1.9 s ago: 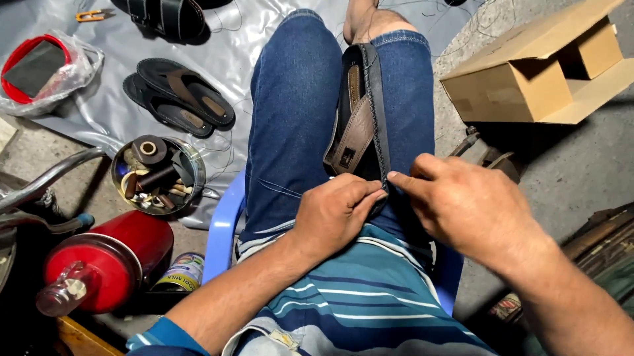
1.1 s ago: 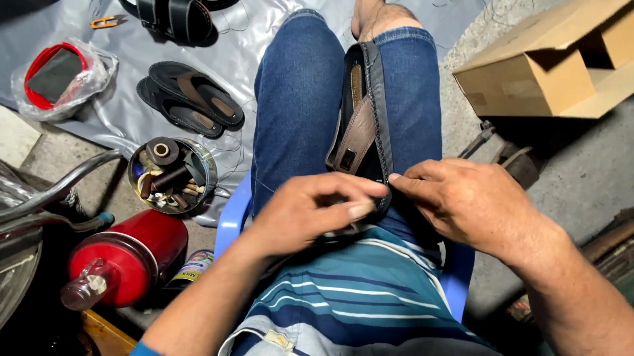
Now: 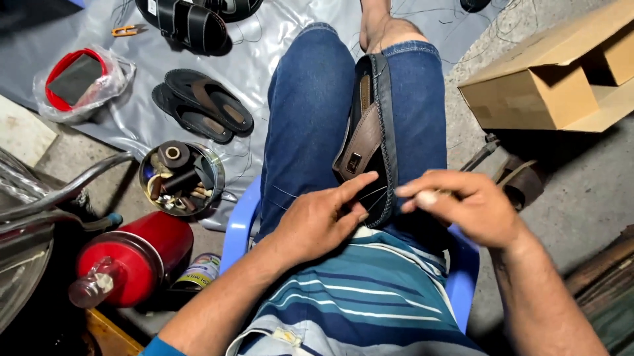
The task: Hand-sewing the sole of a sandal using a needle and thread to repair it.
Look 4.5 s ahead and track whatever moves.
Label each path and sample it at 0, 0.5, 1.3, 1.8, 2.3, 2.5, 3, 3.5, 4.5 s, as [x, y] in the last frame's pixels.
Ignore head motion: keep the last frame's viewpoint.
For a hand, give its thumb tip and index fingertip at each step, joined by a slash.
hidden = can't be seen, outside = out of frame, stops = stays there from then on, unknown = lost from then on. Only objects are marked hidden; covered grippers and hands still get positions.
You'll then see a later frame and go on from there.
black sandal with brown strap: [369, 136] [367, 134] [369, 139] [372, 140] [371, 135] [371, 123] [372, 131] [375, 122] [364, 119]
sewing awl with wooden handle: [432, 196] [435, 193] [438, 190] [416, 183] hidden hidden hidden hidden [463, 202]
thin sewing thread: [372, 195] [404, 179] [395, 190] [327, 165] [295, 154] [300, 155] [291, 154] [293, 165] [407, 170]
left hand: [363, 214]/[374, 172] [358, 200]/[363, 191] [376, 204]/[382, 170] [105, 154]/[89, 143] [389, 197]/[384, 189] [394, 194]/[391, 189] [375, 202]/[374, 196] [375, 178]/[377, 163] [367, 199]/[372, 169]

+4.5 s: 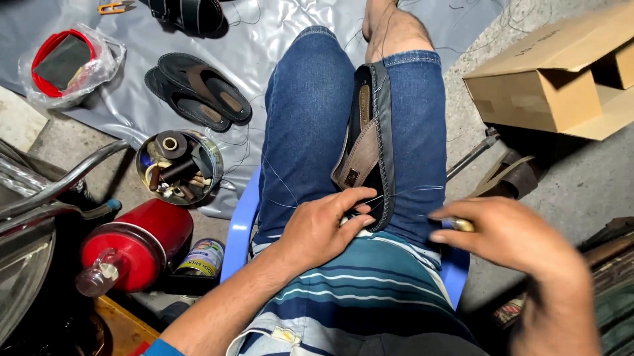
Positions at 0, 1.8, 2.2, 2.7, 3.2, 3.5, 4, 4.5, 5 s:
black sandal with brown strap: [369, 142] [371, 149] [370, 147] [368, 156] [372, 156] [373, 150] [371, 143] stops
sewing awl with wooden handle: [460, 224] [427, 204] [440, 194] hidden hidden hidden hidden hidden hidden
thin sewing thread: [408, 191] [382, 201] [395, 195] [344, 188] [290, 182] [292, 192] [290, 188] [288, 196] [421, 185]
left hand: [368, 220]/[374, 191] [361, 233]/[368, 228] [379, 214]/[382, 184] [300, 190]/[308, 192] [376, 213]/[376, 190] [391, 210]/[390, 200] [388, 205]/[392, 201] [380, 207]/[389, 195] [384, 196]/[400, 172]
right hand: [434, 234]/[429, 220] [413, 199]/[413, 169] [404, 199]/[399, 198] [445, 206]/[413, 166] [428, 207]/[396, 189] [419, 211]/[400, 189] [412, 204]/[400, 192] [414, 201]/[402, 195] [469, 219]/[432, 191]

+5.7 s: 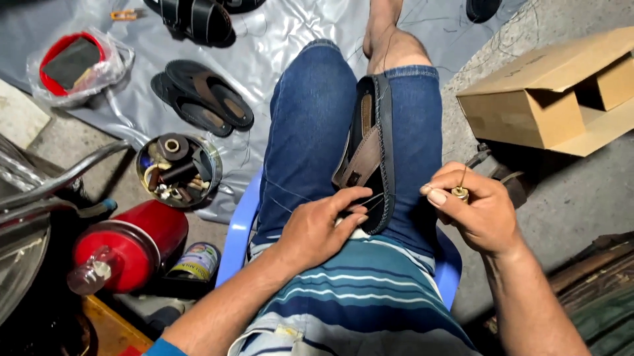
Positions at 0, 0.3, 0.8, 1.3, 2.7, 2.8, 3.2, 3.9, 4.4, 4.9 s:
sewing awl with wooden handle: [460, 192] [419, 208] [618, 166] [434, 192] hidden hidden hidden hidden hidden [449, 197]
thin sewing thread: [374, 200] [366, 204] [431, 180] [437, 160] [288, 187] [287, 193] [291, 190] [289, 189] [288, 189] [399, 190]
left hand: [362, 219]/[370, 191] [353, 222]/[360, 195] [351, 210]/[359, 211] [371, 274]/[386, 255] [385, 210]/[377, 191] [388, 210]/[380, 194] [392, 203]/[389, 196] [368, 215]/[374, 212] [374, 193]/[375, 183] [377, 197]/[389, 172]
right hand: [430, 195]/[428, 195] [399, 212]/[386, 210] [422, 187]/[415, 165] [406, 195]/[401, 189] [425, 201]/[394, 188] [425, 201]/[393, 188] [408, 200]/[398, 185] [415, 202]/[399, 196] [410, 201]/[395, 185] [423, 209]/[415, 180]

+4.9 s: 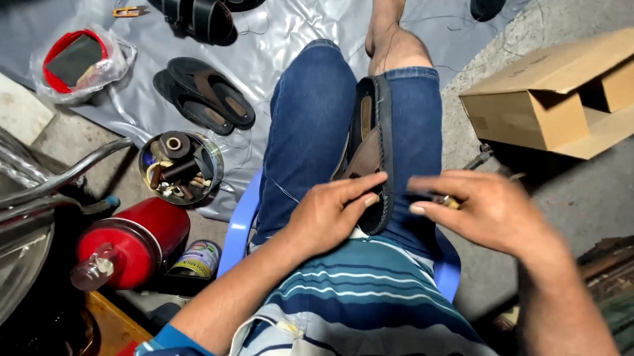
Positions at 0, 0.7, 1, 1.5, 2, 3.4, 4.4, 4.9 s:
sewing awl with wooden handle: [445, 201] [444, 187] [438, 185] [436, 199] [412, 188] [427, 206] hidden hidden
thin sewing thread: [394, 193] [406, 194] [403, 184] [395, 190] [365, 200] hidden [284, 196] [286, 192]
left hand: [373, 200]/[385, 175] [400, 195]/[378, 178] [391, 171]/[374, 178] [371, 197]/[376, 193] [356, 206]/[362, 215] [385, 221]/[384, 192] [385, 204]/[382, 194] [386, 203]/[385, 195]
right hand: [418, 212]/[411, 183] [417, 185]/[418, 192] [417, 183]/[415, 188] [423, 176]/[422, 191] [398, 186]/[390, 180] [400, 208]/[396, 208] [420, 198]/[393, 182] [410, 199]/[391, 185]

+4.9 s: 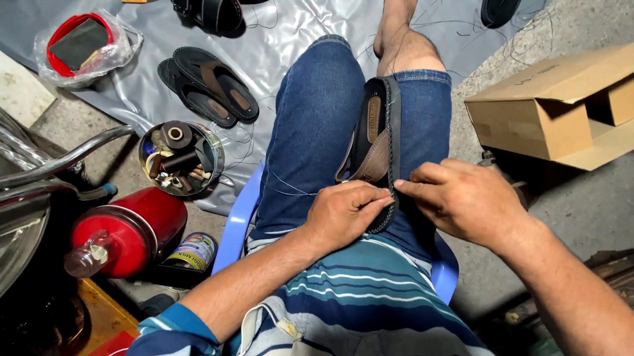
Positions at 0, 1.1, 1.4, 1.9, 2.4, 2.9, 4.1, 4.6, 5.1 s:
black sandal with brown strap: [374, 150] [380, 143] [378, 145] [375, 162] [375, 162] [375, 160] [391, 159] [383, 150] [385, 154]
sewing awl with wooden handle: hidden hidden [463, 195] [462, 201] [456, 205] [458, 206] [440, 191] [442, 194] hidden
thin sewing thread: [289, 185] [286, 187] [402, 183] [375, 207] [378, 205] [379, 205] [402, 198] [392, 190] [350, 185]
left hand: [391, 201]/[389, 193] [382, 194]/[386, 181] [374, 189]/[377, 182] [360, 229]/[357, 204] [367, 229]/[364, 207] [367, 222]/[365, 206] [370, 239]/[372, 240] [378, 198]/[381, 172] [360, 202]/[370, 204]
right hand: [415, 198]/[396, 183] [433, 208]/[406, 181] [431, 203]/[424, 179] [439, 202]/[433, 209] [429, 207]/[428, 206] [428, 205]/[428, 207] [412, 194]/[415, 169] [409, 192]/[405, 193] [431, 208]/[404, 175]

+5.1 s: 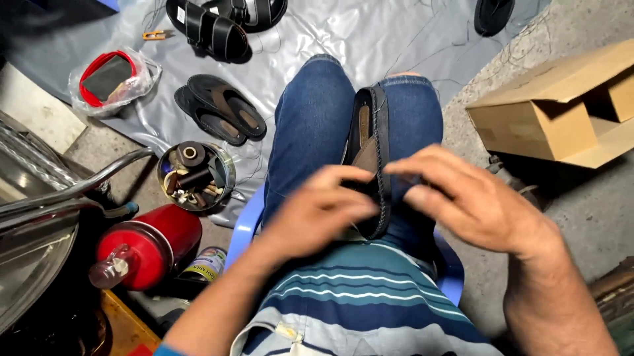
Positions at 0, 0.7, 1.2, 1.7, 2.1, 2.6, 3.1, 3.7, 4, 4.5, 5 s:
sewing awl with wooden handle: hidden hidden hidden hidden hidden [395, 189] [438, 184] [381, 200] [569, 137] [425, 181] [430, 185]
thin sewing thread: [342, 189] [285, 184] [289, 189] [367, 193] [369, 195] [387, 189] [377, 191] [360, 198] [417, 168] [388, 183] [388, 184]
left hand: [348, 202]/[359, 205] [379, 202]/[370, 186] [383, 198]/[381, 194] [355, 217]/[354, 214] [364, 192]/[360, 177] [371, 189]/[373, 181] [363, 210]/[360, 191] [354, 200]/[350, 179] [350, 194]/[353, 203] [352, 247]/[370, 255] [367, 193]/[373, 172]
right hand: [412, 203]/[387, 175] [417, 196]/[389, 184] [406, 199]/[390, 184] [403, 196]/[392, 191] [402, 195]/[391, 188] [439, 210]/[405, 182] [408, 189]/[412, 197] [364, 198]/[361, 191] [586, 92]/[573, 94] [403, 188]/[396, 163] [400, 186]/[395, 183]

